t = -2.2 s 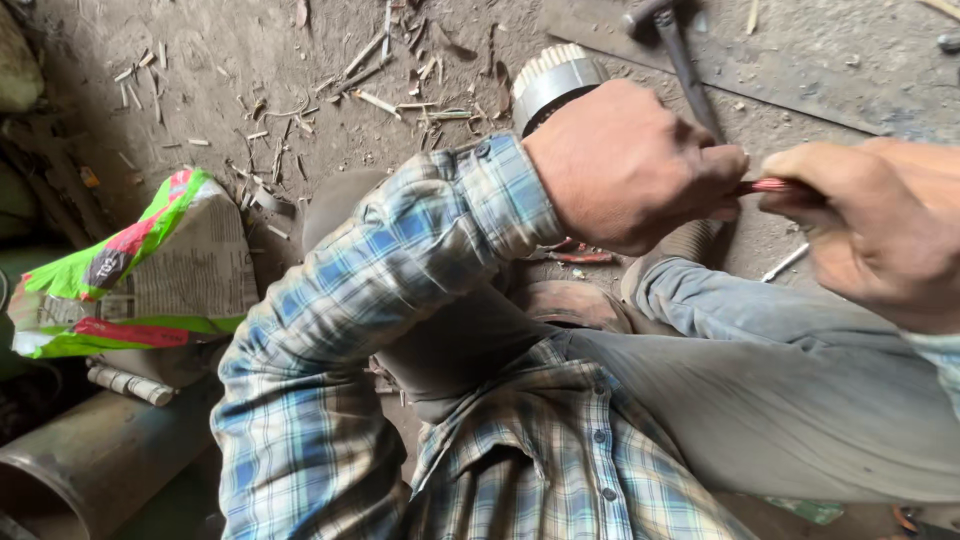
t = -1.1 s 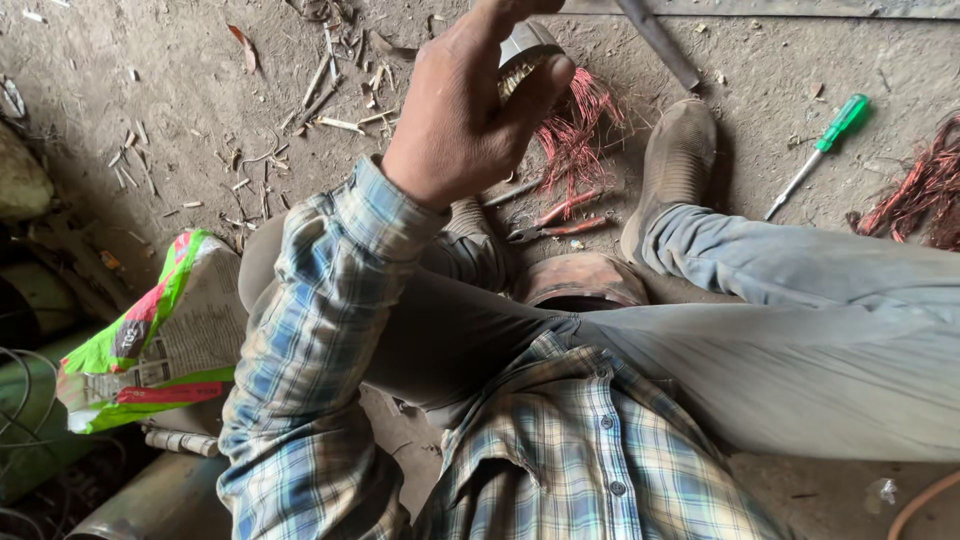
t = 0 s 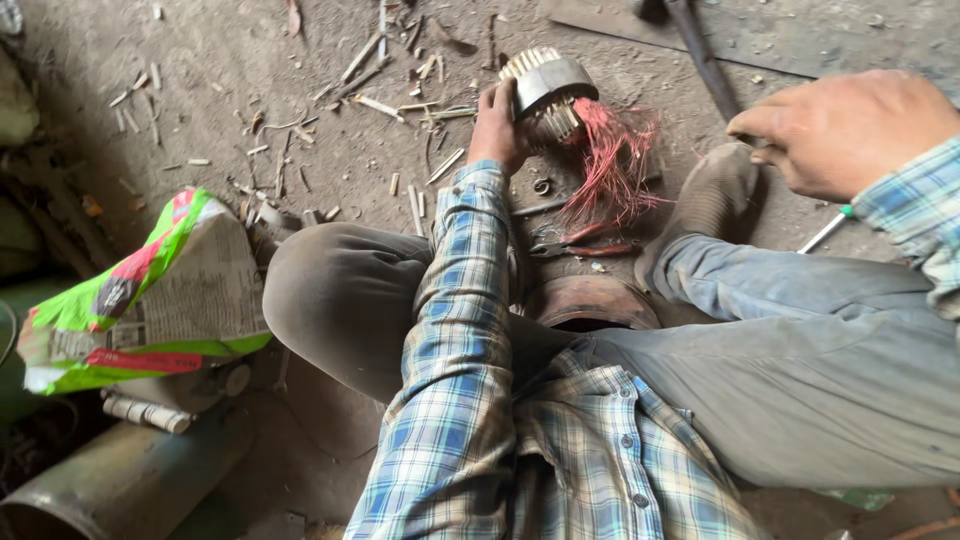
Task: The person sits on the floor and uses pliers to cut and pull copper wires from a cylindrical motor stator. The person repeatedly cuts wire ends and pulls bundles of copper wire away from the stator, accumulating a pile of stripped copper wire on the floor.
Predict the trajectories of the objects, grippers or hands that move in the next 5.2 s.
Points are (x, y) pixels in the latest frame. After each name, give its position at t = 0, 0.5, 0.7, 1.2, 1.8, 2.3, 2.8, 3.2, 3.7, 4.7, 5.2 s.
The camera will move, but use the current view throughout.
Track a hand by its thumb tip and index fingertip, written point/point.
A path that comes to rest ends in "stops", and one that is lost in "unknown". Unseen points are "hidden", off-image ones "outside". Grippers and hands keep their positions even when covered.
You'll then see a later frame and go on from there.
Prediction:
cylindrical motor stator: (550, 94) (554, 98) (549, 103) (581, 117) (575, 122) (574, 126) (560, 98) (556, 102) (564, 70) stops
long copper wire bundle: hidden hidden hidden hidden (585, 175) (581, 173) (646, 246) (709, 212) (829, 147) (827, 76) (825, 11)
left hand: (532, 125)/(510, 69) (540, 105)/(524, 85) (533, 111)/(517, 92) (570, 100)/(564, 77) (558, 99)/(549, 89) (552, 95)/(543, 95) (522, 63)/(513, 65) (547, 38)/(540, 25) (726, 236)/(737, 221) (672, 266)/(679, 234) (836, 7)/outside
right hand: (774, 164)/(746, 132) (745, 189)/(710, 170) (643, 188)/(619, 178) (621, 205)/(607, 192) (581, 233)/(591, 227) (550, 210)/(564, 222) (726, 228)/(727, 257) (875, 150)/(819, 179) (877, 148)/(830, 175) (684, 204)/(667, 205) outside

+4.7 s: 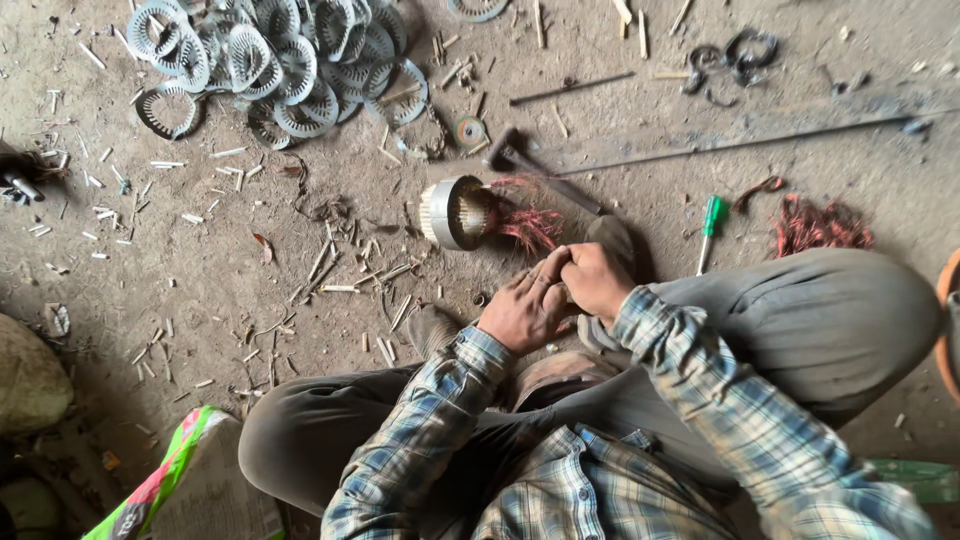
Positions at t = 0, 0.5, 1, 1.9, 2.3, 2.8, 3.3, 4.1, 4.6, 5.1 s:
long copper wire bundle: (556, 158) (511, 133) (512, 167) (514, 215) (537, 249) (559, 265) (554, 308) (729, 136) (843, 290) hidden
left hand: (568, 310)/(558, 285) (503, 130)/(483, 84) (582, 342)/(578, 346) (537, 235)/(526, 239) (507, 251)/(499, 248) (538, 276)/(517, 268) (573, 318)/(568, 344) (458, 236)/(459, 204) (465, 251)/(456, 229) (472, 209)/(429, 186)
right hand: (566, 267)/(556, 273) (502, 91)/(497, 112) (539, 305)/(566, 270) (511, 216)/(535, 245) (563, 286)/(557, 281) (560, 298)/(578, 299) (540, 278)/(530, 265) (747, 152)/(756, 148) (832, 291)/(876, 274) (767, 187)/(785, 169)

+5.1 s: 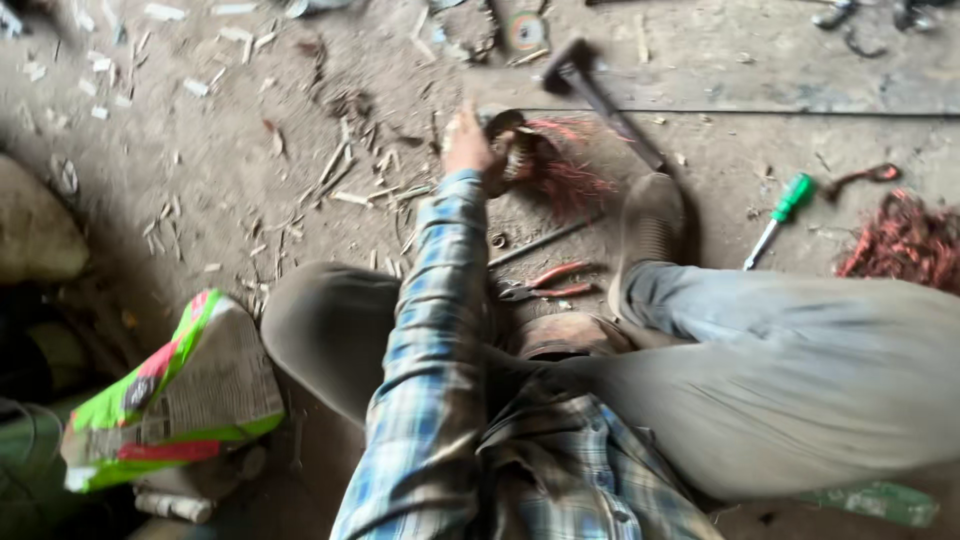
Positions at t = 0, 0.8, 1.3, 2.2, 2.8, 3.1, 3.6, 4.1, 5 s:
cylindrical motor stator: (506, 147) (504, 191) (508, 192) (493, 189) (506, 196) (499, 192) (512, 201) (522, 185) (523, 184)
left hand: (510, 137)/(465, 98) (476, 177)/(472, 164) (484, 180)/(476, 167) (505, 185)/(484, 170) (508, 191)/(491, 182) (500, 185)/(483, 181) (518, 204)/(500, 187) (515, 163)/(507, 159) (516, 151)/(509, 150)
right hand: (879, 188)/(911, 168) (516, 235)/(519, 219) (526, 230)/(536, 224) (508, 234)/(518, 245) (521, 257)/(521, 242) (507, 248)/(509, 244) (511, 254)/(517, 265) (542, 213)/(545, 195) (578, 135)/(587, 148)

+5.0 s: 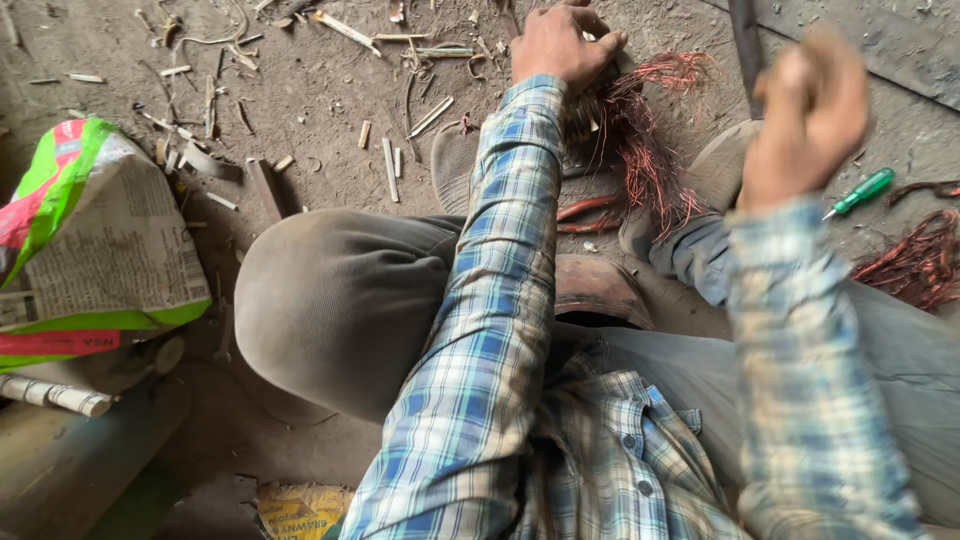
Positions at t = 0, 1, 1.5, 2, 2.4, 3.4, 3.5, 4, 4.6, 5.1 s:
cylindrical motor stator: (597, 83) hidden hidden (588, 63) (606, 79) (582, 73) (582, 71) (582, 68) (581, 64) (593, 66)
red-handled pliers: (585, 216) (575, 219) (572, 218) (580, 241) (664, 240) (617, 174) (614, 167) (615, 162) (615, 158) (603, 161)
right hand: (787, 61)/(772, 81) (603, 245)/(597, 189) (602, 221)/(598, 193) (595, 262)/(603, 250) (655, 284)/(654, 271) (608, 219)/(608, 181) (607, 218)/(609, 177) (605, 213)/(617, 163) (605, 209)/(618, 159) (589, 206)/(602, 197)

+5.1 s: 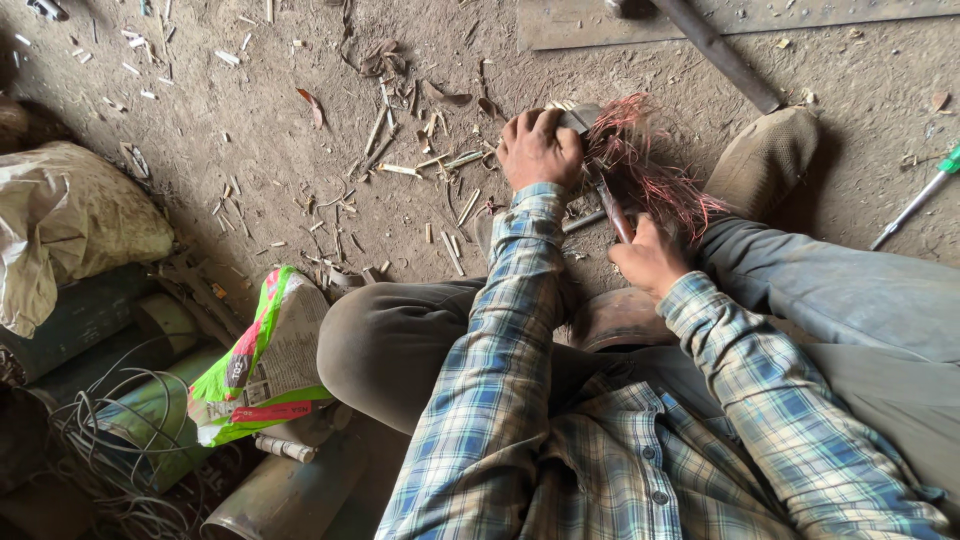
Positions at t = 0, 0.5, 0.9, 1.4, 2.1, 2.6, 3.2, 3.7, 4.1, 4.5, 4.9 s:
cylindrical motor stator: (579, 132) (573, 133) (594, 131) (599, 129) (596, 150) (595, 149) (597, 144) (594, 145) (565, 160) (569, 158) (614, 130)
red-handled pliers: (612, 206) (603, 210) (617, 222) (623, 210) (745, 272) (713, 237) (718, 198) (712, 191) (701, 201) (677, 227) (663, 225)
left hand: (563, 132)/(556, 115) (551, 126)/(544, 124) (574, 124)/(561, 110) (597, 118)/(583, 91) (578, 125)/(572, 112) (591, 119)/(584, 110) (594, 109)/(591, 103) (596, 106)/(593, 102) (639, 94)/(620, 93) (633, 112)/(627, 82) (633, 106)/(613, 81)
right hand: (615, 247)/(635, 233) (610, 252)/(619, 252) (614, 258)/(614, 253) (623, 261)/(623, 259) (772, 327)/(748, 300) (740, 287)/(708, 237) (749, 255)/(719, 189) (742, 242)/(730, 192) (702, 244)/(716, 231) (677, 272)/(675, 266) (668, 278)/(663, 267)

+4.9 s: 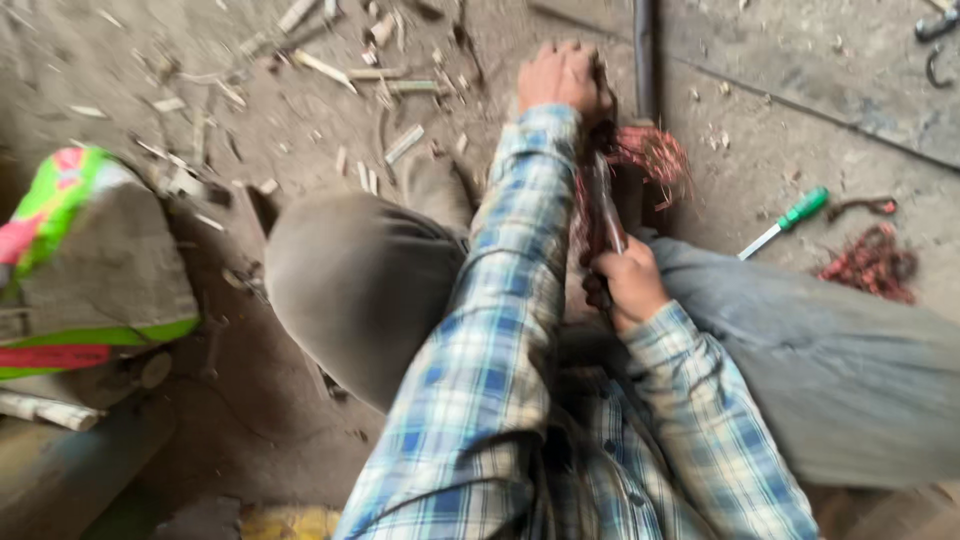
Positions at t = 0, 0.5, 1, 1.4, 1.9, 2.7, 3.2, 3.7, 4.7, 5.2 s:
cylindrical motor stator: (588, 108) (589, 115) (578, 87) (561, 94) stops
red-handled pliers: (606, 213) (607, 215) (591, 334) (671, 321) (721, 269) (652, 317) (626, 213) (652, 206) (716, 207) (723, 183)
thin copper wire strands: hidden hidden (600, 201) (675, 212) (758, 92) hidden hidden hidden hidden hidden
left hand: (604, 92)/(592, 60) (588, 75)/(581, 58) (585, 71)/(579, 60) outside (695, 378)/(733, 230) (509, 118)/(533, 163) (557, 143)/(560, 135) (611, 123)/(599, 129) (596, 119)/(598, 116) (590, 146)/(595, 138)
right hand: (599, 263)/(596, 252) (595, 260)/(590, 252) (597, 357)/(592, 328) (652, 386)/(649, 327) (686, 349)/(690, 288) (662, 365)/(639, 314) (624, 259)/(615, 204) (663, 264)/(650, 207) (742, 256)/(729, 212) (714, 191)/(717, 189)

